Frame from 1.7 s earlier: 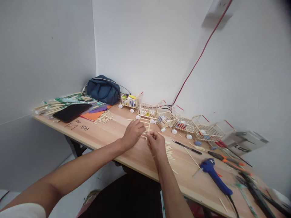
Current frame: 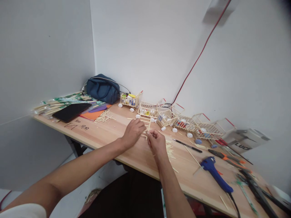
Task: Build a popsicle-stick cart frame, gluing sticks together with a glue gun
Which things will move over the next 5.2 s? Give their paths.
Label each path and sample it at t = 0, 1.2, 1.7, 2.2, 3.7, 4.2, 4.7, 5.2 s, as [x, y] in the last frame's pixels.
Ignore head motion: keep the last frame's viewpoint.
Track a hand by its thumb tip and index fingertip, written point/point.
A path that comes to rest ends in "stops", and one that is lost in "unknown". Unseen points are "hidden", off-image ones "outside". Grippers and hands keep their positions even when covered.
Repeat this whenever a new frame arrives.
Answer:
left hand: [148, 131]/[145, 131] [147, 131]/[145, 131] [148, 131]/[145, 131] [148, 131]/[145, 131] [147, 130]/[146, 129] [146, 128]/[147, 126] [137, 116]/[141, 113] [142, 127]/[143, 126]

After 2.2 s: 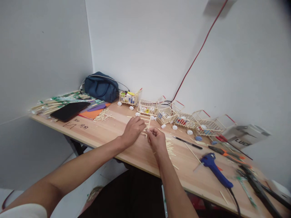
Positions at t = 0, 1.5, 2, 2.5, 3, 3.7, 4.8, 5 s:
left hand: [148, 129]/[145, 129] [147, 128]/[146, 127] [146, 126]/[147, 124] [136, 114]/[140, 111] [142, 125]/[142, 123] [145, 125]/[141, 120] stops

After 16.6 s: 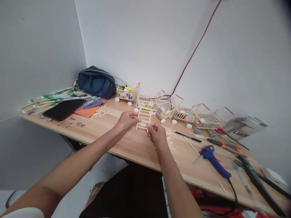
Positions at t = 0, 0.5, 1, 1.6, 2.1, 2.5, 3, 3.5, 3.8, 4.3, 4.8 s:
ladder-shaped wooden stick frame: [144, 120] [144, 120] [144, 119] [143, 119] [143, 121] [147, 126] [148, 132] [148, 133] [148, 132] [153, 128] [152, 128]
left hand: [144, 122]/[140, 117] [144, 122]/[140, 117] [144, 120]/[139, 116] [143, 120]/[138, 115] [142, 122]/[139, 117] [143, 126]/[145, 121] [144, 127]/[148, 125] [145, 129]/[150, 127] [150, 128]/[151, 126] [152, 121]/[150, 122] [152, 128]/[150, 125]
right hand: [147, 124]/[148, 127] [147, 124]/[148, 127] [148, 123]/[148, 127] [149, 121]/[146, 126] [162, 119]/[157, 122] [162, 114]/[161, 115] [152, 124]/[151, 123] [150, 131]/[152, 133] [150, 131]/[153, 134] [154, 126]/[157, 130] [152, 126]/[155, 129]

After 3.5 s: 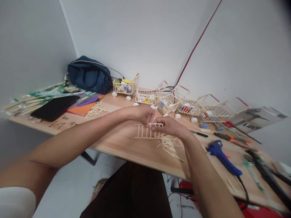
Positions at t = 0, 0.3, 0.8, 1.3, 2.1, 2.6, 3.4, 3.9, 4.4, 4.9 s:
ladder-shaped wooden stick frame: [149, 131] [149, 130] [154, 125] [153, 125] [152, 124] [152, 124] [151, 124] [151, 124] [150, 122] [148, 120]
left hand: [146, 127]/[151, 125] [151, 126]/[152, 123] [153, 118]/[151, 118] [154, 126]/[151, 122] [151, 124]/[149, 122] [151, 124]/[149, 123] [150, 123]/[149, 122] [151, 123]/[149, 122] [150, 121]/[147, 120] [148, 120]/[145, 118]
right hand: [151, 129]/[154, 131] [151, 129]/[155, 131] [156, 123]/[159, 126] [154, 123]/[157, 126] [152, 124]/[155, 125] [154, 119]/[152, 119] [155, 119]/[150, 116] [155, 116]/[151, 115] [169, 123]/[166, 122] [163, 127]/[162, 128]

